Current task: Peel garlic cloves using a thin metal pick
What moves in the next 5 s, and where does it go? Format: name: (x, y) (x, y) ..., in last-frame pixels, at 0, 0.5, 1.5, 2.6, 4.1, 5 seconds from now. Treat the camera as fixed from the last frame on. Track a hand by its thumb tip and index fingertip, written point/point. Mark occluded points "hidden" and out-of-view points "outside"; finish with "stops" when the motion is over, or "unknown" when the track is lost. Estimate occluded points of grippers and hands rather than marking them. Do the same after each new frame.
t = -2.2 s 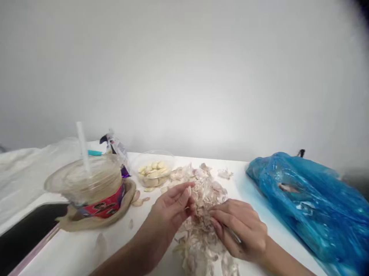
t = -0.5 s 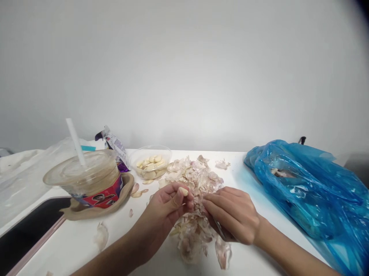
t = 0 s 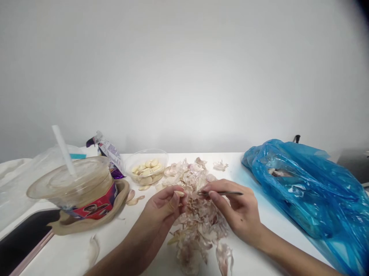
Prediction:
thin metal pick: (221, 192) (218, 199) (220, 204) (225, 202) stops
small pale garlic clove: (179, 194) (183, 196) (190, 202) (190, 205) (192, 206) (193, 206)
left hand: (184, 192)/(185, 194) (186, 197)/(183, 189) (192, 206)/(191, 203) (191, 207)/(190, 206) (194, 207)/(193, 208) (197, 205)/(195, 210)
right hand: (213, 196)/(205, 194) (209, 205)/(201, 199) (213, 209)/(204, 199) (215, 209)/(207, 200) (214, 208)/(205, 202) (212, 207)/(203, 203)

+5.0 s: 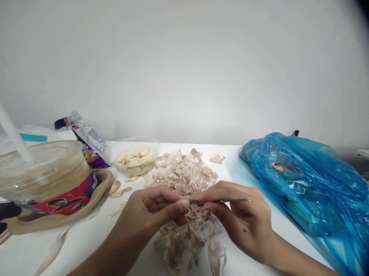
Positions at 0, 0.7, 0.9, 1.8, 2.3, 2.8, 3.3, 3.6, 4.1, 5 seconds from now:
thin metal pick: (221, 201) (220, 200) (219, 200) (219, 212) (219, 211) (218, 212) (219, 215) (218, 217) (216, 220) (213, 220)
left hand: (188, 202)/(186, 207) (189, 205)/(188, 210) (188, 208)/(187, 212) (187, 209)/(187, 210) (188, 208)/(187, 211) (189, 208)/(188, 209) (191, 209)/(188, 209) stops
right hand: (207, 207)/(196, 202) (207, 208)/(197, 204) (206, 206)/(197, 202) (202, 218)/(194, 211) (204, 219)/(195, 211) (203, 219)/(194, 213) (203, 222)/(193, 213) (201, 222)/(192, 213) (202, 226)/(190, 217) (199, 226)/(190, 217)

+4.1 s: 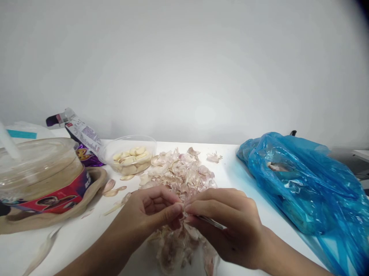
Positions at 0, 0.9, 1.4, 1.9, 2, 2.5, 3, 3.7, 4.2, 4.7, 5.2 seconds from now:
thin metal pick: (209, 220) (207, 220) (206, 221) (206, 221) (206, 221) (209, 217) (210, 219) (209, 224) (211, 220) (211, 222) (213, 228)
left hand: (186, 209)/(182, 212) (186, 210)/(182, 211) (187, 211)/(182, 214) (189, 210)/(182, 211) (189, 211)/(183, 212) (188, 211)/(183, 211) (189, 213)/(183, 212) stops
right hand: (195, 226)/(182, 217) (192, 226)/(183, 217) (193, 225)/(184, 221) (192, 223)/(183, 219) (192, 224)/(183, 217) (195, 223)/(183, 215) (197, 222)/(184, 218) (194, 228)/(185, 226) (194, 230)/(184, 218) stops

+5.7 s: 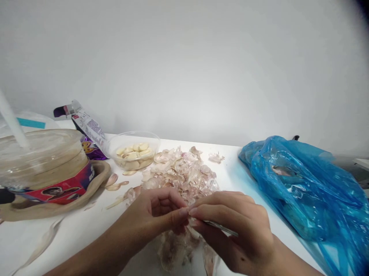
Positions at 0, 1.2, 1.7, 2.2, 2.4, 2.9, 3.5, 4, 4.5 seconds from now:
thin metal pick: (218, 226) (206, 233) (215, 223) (216, 222) (216, 222) (217, 227) (244, 220) (239, 236) (240, 235)
left hand: (194, 213)/(187, 216) (194, 223)/(191, 225) (197, 219)/(191, 219) (197, 216)/(191, 219) (196, 216)/(191, 218) (196, 222)/(192, 222) (187, 206)/(187, 202) (188, 208)/(185, 206) (186, 215)/(183, 208)
right hand: (197, 227)/(189, 220) (195, 233)/(184, 225) (199, 230)/(189, 223) (197, 230)/(189, 220) (198, 230)/(190, 220) (199, 230)/(191, 224) (215, 213)/(204, 209) (209, 235)/(204, 227) (207, 237)/(200, 224)

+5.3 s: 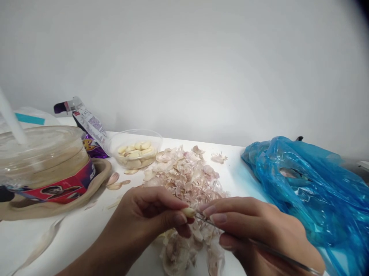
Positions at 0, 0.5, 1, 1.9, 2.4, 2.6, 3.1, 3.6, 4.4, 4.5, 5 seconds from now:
thin metal pick: (255, 243) (253, 242) (251, 245) (246, 243) (248, 242) (243, 237) (247, 230) (231, 215) hidden hidden hidden
small pale garlic clove: (188, 212) (187, 212) (189, 213) (189, 206) (191, 206) (189, 208) (191, 205) (177, 181) hidden hidden hidden
left hand: (192, 213)/(188, 209) (191, 216)/(186, 209) (189, 218)/(185, 213) (189, 213)/(191, 208) (187, 216)/(193, 206) (189, 215)/(197, 209) (190, 209)/(194, 206) (176, 186)/(180, 183) (132, 128)/(139, 128) (138, 137)/(146, 137) (135, 149)/(141, 153)
right hand: (222, 236)/(210, 226) (222, 236)/(210, 227) (221, 238)/(203, 230) (223, 229)/(207, 225) (224, 228)/(210, 226) (222, 228)/(209, 229) (227, 218)/(211, 216) (210, 205)/(203, 200) (203, 221)/(194, 220) (204, 220)/(196, 219) (204, 211)/(196, 211)

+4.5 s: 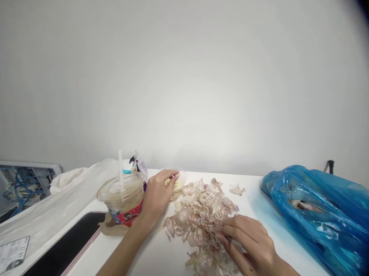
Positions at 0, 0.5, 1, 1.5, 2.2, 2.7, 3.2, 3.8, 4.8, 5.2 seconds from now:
plump garlic clove: hidden hidden hidden hidden hidden hidden hidden (208, 196) (219, 210) (221, 208)
left hand: (177, 176)/(181, 175) (174, 184)/(177, 187) (164, 205)/(166, 191) outside/(162, 262) (191, 227)/(193, 215) (196, 247)/(195, 220) (170, 235)/(177, 220) (208, 194)/(212, 189) (217, 207)/(224, 213) (218, 209)/(220, 206)
right hand: (227, 239)/(220, 237) (227, 235)/(220, 233) (226, 238)/(219, 236) (225, 247)/(218, 246) (225, 242)/(219, 241) (224, 245)/(217, 243) (221, 247)/(214, 245) (226, 225)/(221, 228) (222, 215)/(215, 208) (222, 214)/(220, 216)

